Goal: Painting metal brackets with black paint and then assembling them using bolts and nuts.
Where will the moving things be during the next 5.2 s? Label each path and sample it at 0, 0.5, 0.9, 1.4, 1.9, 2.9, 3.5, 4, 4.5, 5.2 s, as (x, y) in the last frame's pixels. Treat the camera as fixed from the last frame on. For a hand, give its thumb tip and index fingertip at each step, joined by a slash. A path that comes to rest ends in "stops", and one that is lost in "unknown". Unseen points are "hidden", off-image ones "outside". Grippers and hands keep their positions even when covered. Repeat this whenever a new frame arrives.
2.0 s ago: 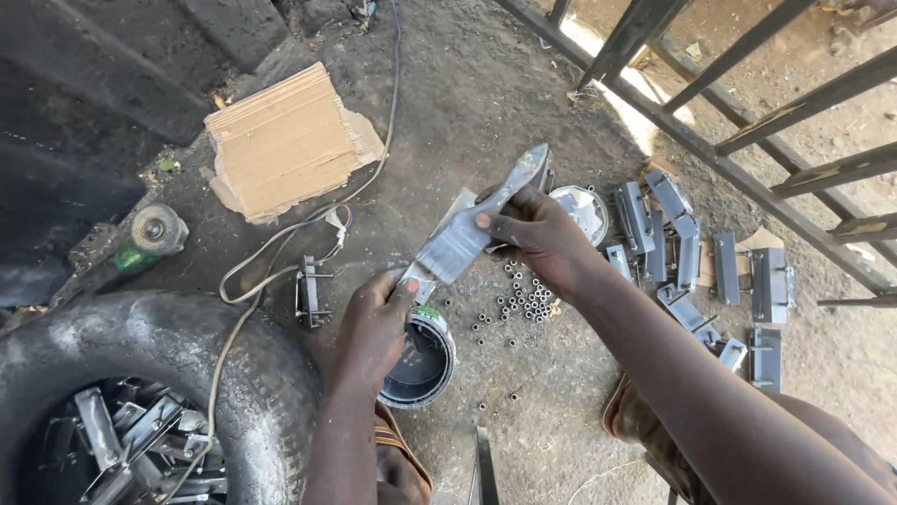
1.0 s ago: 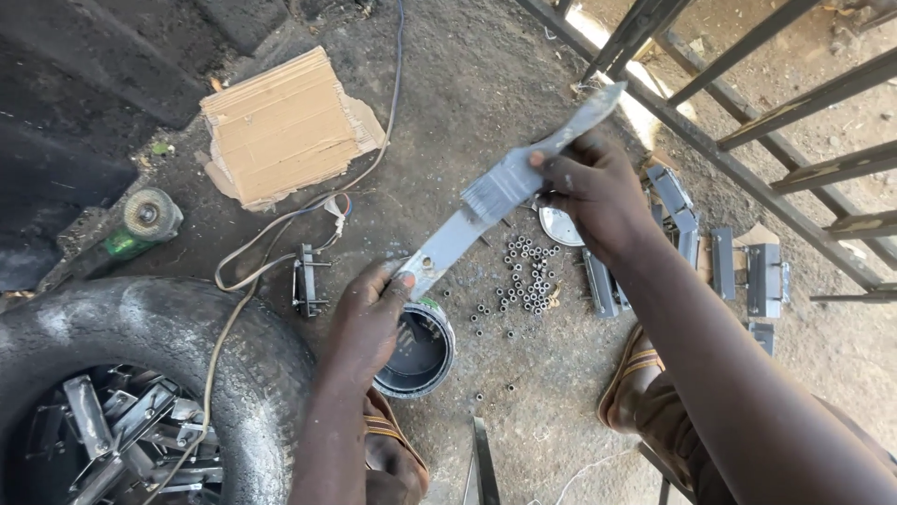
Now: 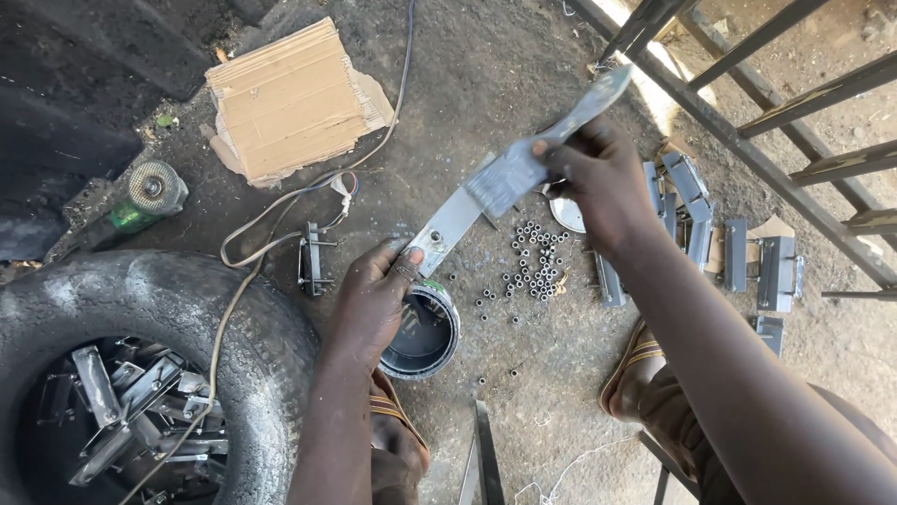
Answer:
paint-covered flat brush: (544, 146) (499, 168) (492, 182) (523, 154) (531, 150) (596, 105) (563, 128) (615, 108) (533, 149) (476, 255)
metal angle bracket with holes: (453, 222) (446, 220) (446, 218) (444, 222) (452, 223) (457, 208) (479, 213) (488, 219) (452, 201) (374, 178)
left hand: (420, 253)/(429, 243) (419, 253)/(427, 238) (412, 251)/(415, 233) (408, 251)/(417, 267) (413, 259)/(425, 255) (411, 257)/(411, 264) (427, 258)/(430, 270) (433, 270)/(439, 278) (410, 254)/(414, 269) (355, 245)/(360, 238)
right hand: (533, 149)/(543, 137) (490, 180)/(498, 168) (487, 196)/(492, 181) (519, 158)/(520, 162) (527, 156)/(529, 162) (595, 103)/(601, 105) (563, 132)/(565, 134) (608, 107)/(621, 104) (534, 159)/(528, 148) (469, 272)/(462, 253)

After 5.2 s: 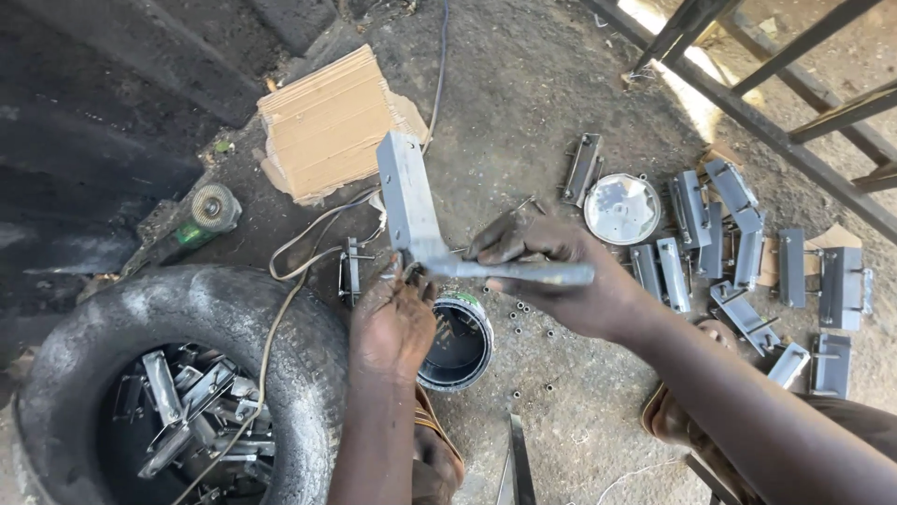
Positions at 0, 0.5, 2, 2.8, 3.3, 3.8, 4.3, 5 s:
paint-covered flat brush: (505, 271) (602, 140) (449, 328) (453, 322) (518, 217) (583, 163) (570, 159) (603, 146)
metal angle bracket with holes: (408, 196) (493, 234) (362, 262) (343, 244) (451, 235) (476, 233) (473, 229) (464, 218)
left hand: (390, 261)/(395, 254) (447, 285)/(459, 275) (342, 311)/(352, 300) (327, 294)/(333, 291) (403, 263)/(402, 284) (420, 252)/(423, 271) (420, 253)/(420, 273) (417, 259)/(418, 271)
right hand: (498, 287)/(491, 269) (589, 156)/(597, 131) (453, 343)/(459, 336) (459, 329)/(457, 318) (529, 219)/(516, 198) (588, 168)/(587, 141) (567, 181)/(572, 158) (578, 166)/(597, 144)

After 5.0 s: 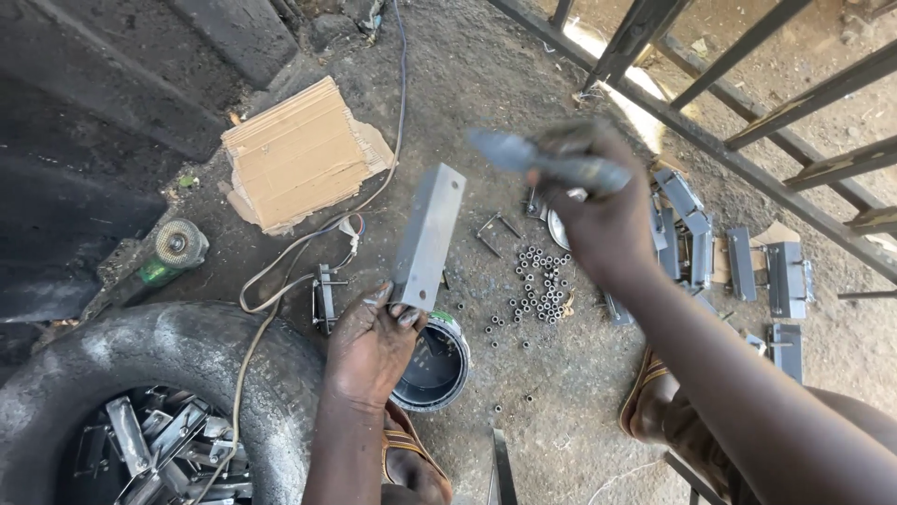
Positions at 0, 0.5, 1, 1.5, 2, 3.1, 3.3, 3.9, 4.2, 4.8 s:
paint-covered flat brush: (547, 161) (469, 273) (423, 362) (421, 372) (462, 259) (492, 207) (580, 139) (511, 220) (457, 293) (470, 301)
metal angle bracket with holes: (429, 236) (373, 223) (349, 218) (344, 217) (392, 217) (441, 255) (446, 255) (389, 255) (436, 310) (450, 277)
left hand: (387, 278)/(388, 290) (345, 282)/(351, 290) (306, 306)/(334, 294) (300, 312)/(334, 273) (360, 290)/(360, 281) (409, 297)/(415, 299) (414, 302)/(411, 293) (386, 303)/(380, 293) (426, 322)/(426, 324) (446, 298)/(457, 327)
right hand: (527, 181)/(541, 160) (465, 286)/(453, 275) (422, 386)/(415, 371) (430, 391)/(414, 378) (465, 279)/(454, 257) (495, 217)/(492, 195) (565, 146)/(573, 130) (505, 228)/(498, 215) (467, 306)/(459, 288) (465, 304)/(473, 299)

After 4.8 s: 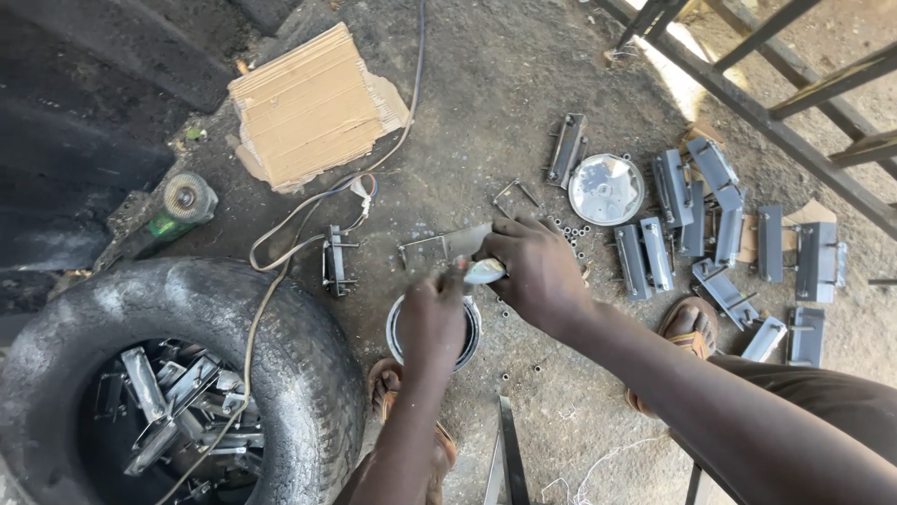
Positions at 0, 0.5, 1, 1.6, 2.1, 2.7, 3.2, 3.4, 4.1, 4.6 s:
paint-covered flat brush: (486, 271) (478, 258) (441, 320) (419, 319) (437, 365) (564, 309) (620, 484) outside (737, 453) (709, 460)
metal angle bracket with holes: (467, 244) (429, 233) (300, 248) (287, 240) (326, 235) (422, 305) (512, 443) (521, 491) (498, 481) outside
left hand: (462, 267)/(472, 297) (404, 269)/(419, 284) (288, 292)/(302, 303) (269, 273)/(289, 274) (305, 264)/(319, 267) (382, 361)/(371, 340) (464, 497)/(474, 475) outside outside outside
right hand: (481, 273)/(490, 269) (477, 264)/(463, 247) (439, 328)/(439, 317) (413, 333)/(413, 317) (448, 382)/(437, 374) (581, 304)/(570, 300) (635, 500)/(629, 449) outside/(622, 466) (744, 472)/(729, 427) (719, 478)/(710, 437)

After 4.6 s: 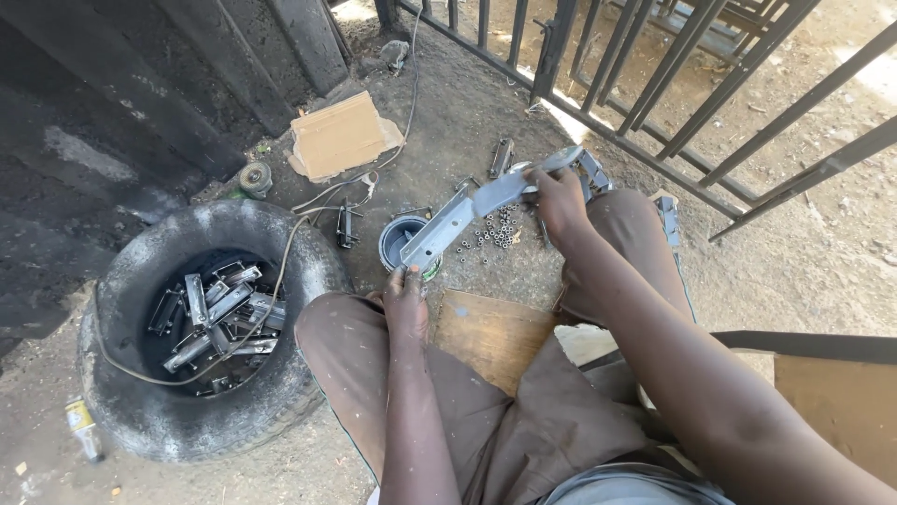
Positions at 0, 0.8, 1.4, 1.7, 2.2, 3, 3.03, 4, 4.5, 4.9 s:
paint-covered flat brush: (526, 178) (456, 241) (460, 230) (458, 235) (456, 226) (499, 191) (491, 198) (516, 177) (518, 171) (528, 168)
metal angle bracket with holes: (439, 231) (454, 256) (455, 252) (447, 254) (446, 251) (439, 243) (439, 243) (442, 238) stops
left hand: (412, 265)/(420, 273) (434, 266)/(442, 278) (429, 269)/(439, 279) (429, 268)/(432, 275) (430, 270)/(431, 275) (424, 272)/(419, 278) (424, 272)/(419, 278) (421, 276)/(411, 283) (419, 273)/(410, 282) (426, 273)/(418, 283)
right hand: (526, 176)/(528, 174) (459, 248)/(452, 228) (462, 239)/(458, 222) (461, 242)/(455, 225) (460, 228)/(454, 212) (500, 194)/(505, 179) (497, 199)/(501, 186) (513, 180)/(513, 176) (519, 180)/(521, 171) (527, 175)/(526, 168)

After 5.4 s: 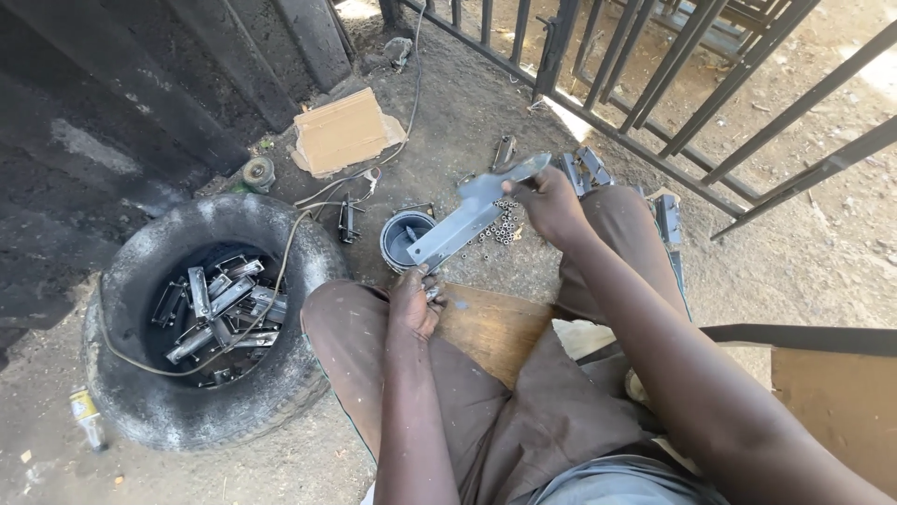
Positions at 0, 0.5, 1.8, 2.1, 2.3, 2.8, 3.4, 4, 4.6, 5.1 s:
paint-covered flat brush: (505, 181) (444, 230) (457, 230) (467, 222) (487, 203) (530, 187) (544, 173) (422, 237) (420, 230) (448, 187)
metal angle bracket with holes: (453, 231) (453, 253) (457, 251) (459, 247) (454, 247) (446, 235) (443, 230) (365, 202) (332, 190) (396, 214)
left hand: (428, 266)/(423, 273) (435, 265)/(438, 268) (432, 266)/(441, 271) (432, 267)/(442, 270) (430, 267)/(441, 270) (421, 263)/(429, 262) (420, 263)/(416, 262) (347, 221)/(343, 233) (313, 208)/(324, 218) (369, 225)/(364, 231)
right hand: (502, 186)/(501, 173) (443, 230)/(433, 215) (463, 229)/(457, 217) (473, 218)/(464, 214) (484, 202)/(482, 192) (528, 187)/(531, 182) (543, 170)/(548, 166) (424, 237)/(421, 233) (422, 231)/(420, 230) (455, 180)/(452, 183)

